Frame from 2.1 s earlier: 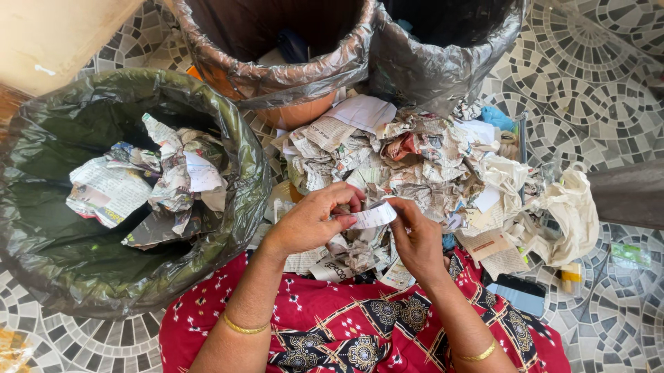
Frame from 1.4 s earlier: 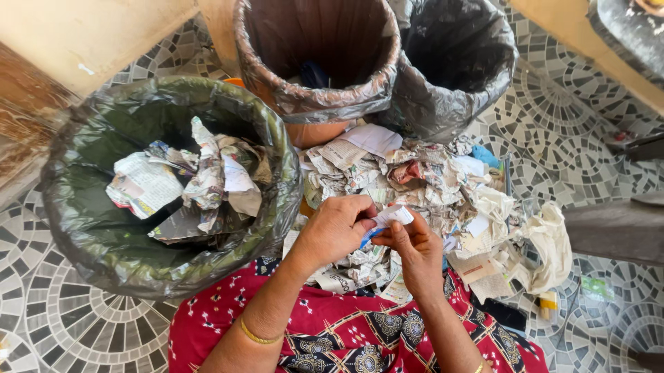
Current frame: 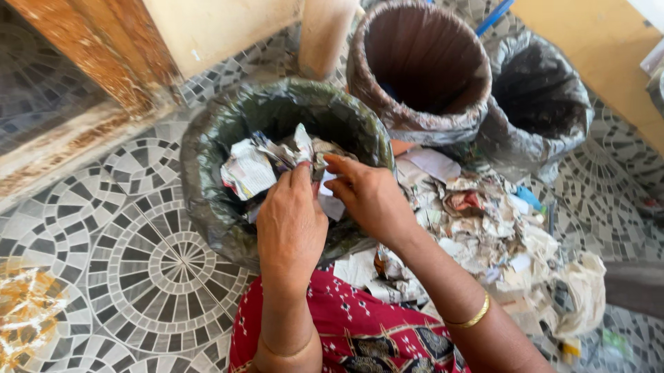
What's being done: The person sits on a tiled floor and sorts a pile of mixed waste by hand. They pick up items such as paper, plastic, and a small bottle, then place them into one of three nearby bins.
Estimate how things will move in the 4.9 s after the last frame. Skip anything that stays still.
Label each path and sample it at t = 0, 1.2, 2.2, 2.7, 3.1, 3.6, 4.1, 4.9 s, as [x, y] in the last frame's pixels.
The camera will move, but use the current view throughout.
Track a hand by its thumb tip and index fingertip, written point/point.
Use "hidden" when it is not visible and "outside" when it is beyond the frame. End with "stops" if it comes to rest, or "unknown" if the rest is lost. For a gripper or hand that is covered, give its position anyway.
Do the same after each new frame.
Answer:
white paper strip: [326, 186] [316, 200] stops
newspaper strip with red title and picture: [446, 310] [446, 310] [449, 307] [461, 286] [451, 290] [458, 276] [464, 270] [475, 242]
left hand: [312, 187]/[306, 166] [399, 313]/[386, 299] [449, 279]/[445, 272] [458, 286]/[451, 279] [453, 273]/[454, 269] [451, 257]/[455, 254] [455, 257]/[460, 256] [479, 244]/[479, 237]
right hand: [328, 184]/[326, 155] [410, 318]/[415, 312] [461, 288]/[464, 284] [479, 276]/[475, 273] [469, 281]/[467, 272] [477, 286]/[482, 259] [481, 275]/[481, 265] [483, 255]/[474, 249]

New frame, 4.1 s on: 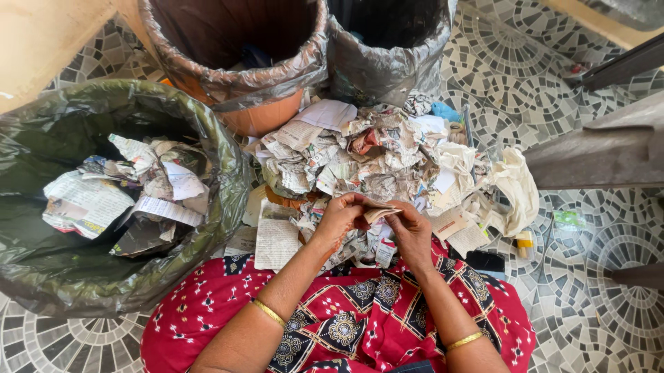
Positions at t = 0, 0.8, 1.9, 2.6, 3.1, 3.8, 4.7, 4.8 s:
newspaper strip with red title and picture: [380, 213] [360, 186] [154, 171] [164, 190] stops
newspaper piece with dense text: [277, 241] [277, 241] [277, 241] [277, 241] [284, 246] [303, 262] [283, 262] [269, 268]
left hand: [363, 205]/[368, 202] [334, 192]/[334, 186] [153, 207]/[120, 185] [310, 237]/[313, 230] [278, 225]/[274, 217] [290, 240]/[285, 234] [257, 253]/[257, 235] [237, 252]/[239, 235]
right hand: [387, 214]/[384, 205] [364, 198]/[357, 194] [186, 195]/[180, 167] [310, 256]/[303, 241] [310, 258]/[292, 252] [323, 249]/[330, 221] [301, 242]/[298, 236] [288, 243]/[282, 229]

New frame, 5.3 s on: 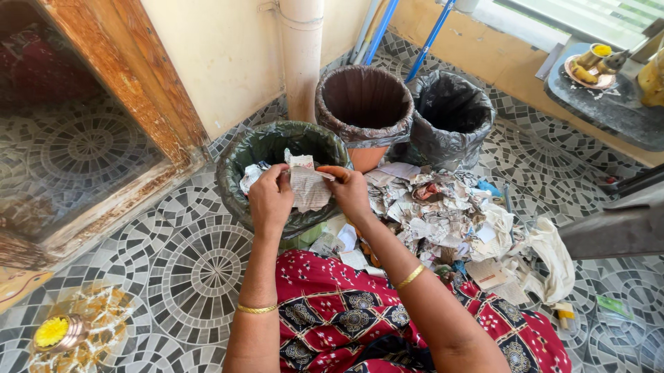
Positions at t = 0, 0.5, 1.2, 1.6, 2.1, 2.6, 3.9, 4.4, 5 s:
newspaper piece with dense text: [310, 188] [300, 193] [297, 186] hidden hidden hidden hidden hidden hidden
crumpled white newspaper with colored edge: [251, 178] [251, 178] [250, 177] [273, 187] [276, 191] [260, 175] [273, 169] stops
left hand: [286, 174]/[286, 167] [284, 191]/[276, 163] [298, 199]/[273, 164] [299, 191]/[280, 172] [299, 192]/[283, 178] [302, 195]/[290, 188] [299, 193]/[294, 195] [298, 193]/[291, 189] [306, 177]/[300, 178]
right hand: [324, 180]/[319, 171] [310, 189]/[321, 161] [304, 198]/[286, 163] [303, 206]/[279, 197] [301, 208]/[281, 209] [287, 197]/[265, 193] [329, 215]/[335, 212] [333, 203]/[326, 197] [357, 194]/[350, 184]

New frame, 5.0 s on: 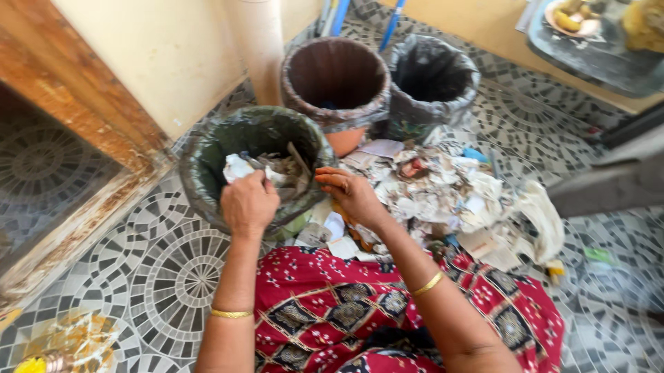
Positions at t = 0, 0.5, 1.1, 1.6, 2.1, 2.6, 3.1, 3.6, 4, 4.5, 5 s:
newspaper piece with small portrait photo: hidden hidden hidden [337, 241] [335, 245] [345, 238] [369, 223] [394, 201] [383, 175] [272, 171] [247, 205]
left hand: [268, 179]/[262, 180] [345, 227]/[339, 216] [335, 230]/[315, 215] [330, 221]/[327, 214] [325, 229]/[326, 229] [353, 214]/[347, 208] [361, 202]/[359, 199] [369, 186]/[365, 188] [343, 172]/[339, 157] [267, 167]/[235, 156] [306, 169]/[297, 157]
right hand: [325, 190]/[316, 180] [365, 243]/[358, 232] [352, 265]/[345, 251] [354, 248]/[351, 233] [354, 240]/[349, 227] [362, 230]/[358, 231] [378, 216]/[375, 216] [391, 205]/[387, 203] [374, 177]/[371, 173] [282, 168]/[281, 164] [314, 177]/[302, 161]

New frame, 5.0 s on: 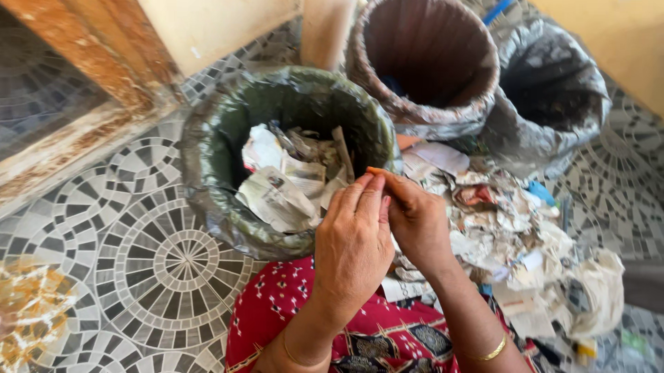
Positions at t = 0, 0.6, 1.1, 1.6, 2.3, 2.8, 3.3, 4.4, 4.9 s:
folded white paper slip: hidden hidden [353, 253] [379, 227] [409, 222] [437, 222] [372, 178] [313, 169] [313, 169]
left hand: [386, 199]/[377, 175] [386, 224]/[384, 221] [376, 226]/[373, 224] [399, 218]/[395, 212] [434, 211]/[428, 203] [451, 216]/[447, 208] [370, 185]/[363, 176] [395, 220]/[394, 222] [403, 227]/[398, 225]
right hand: [384, 198]/[374, 171] [415, 254]/[414, 240] [411, 248]/[408, 234] [415, 239]/[416, 219] [434, 233]/[425, 228] [456, 229]/[440, 224] [407, 185]/[393, 179] [433, 250]/[428, 236] [420, 248]/[428, 227]

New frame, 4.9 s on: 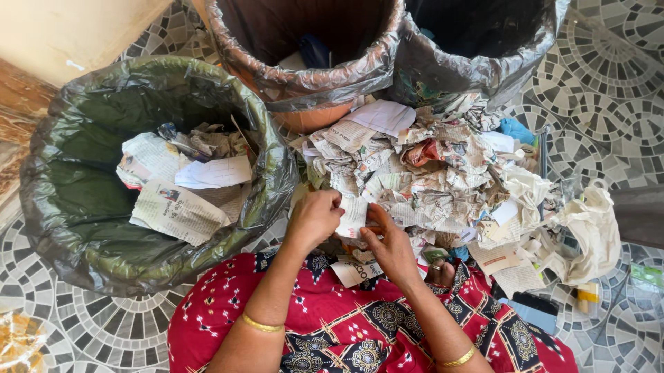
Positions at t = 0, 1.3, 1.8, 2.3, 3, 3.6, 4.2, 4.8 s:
small newspaper scrap with red print: [352, 217] [310, 185] [213, 196] [204, 225] stops
newspaper piece with bold black headline: [357, 271] [357, 271] [357, 271] [353, 268] [347, 263] [377, 234] [386, 216] [346, 178]
left hand: [342, 212]/[338, 210] [245, 206]/[238, 199] [153, 198]/[140, 186] [337, 272]/[333, 265] [339, 237]/[341, 235] [360, 238]/[353, 225] [366, 218]/[356, 212] [291, 217]/[281, 207]
right hand: [362, 230]/[370, 204] [314, 196]/[310, 193] [234, 186]/[237, 160] [339, 233]/[337, 214] [365, 272]/[353, 256] [392, 231]/[388, 224] [397, 225]/[397, 215] [363, 186]/[362, 173]

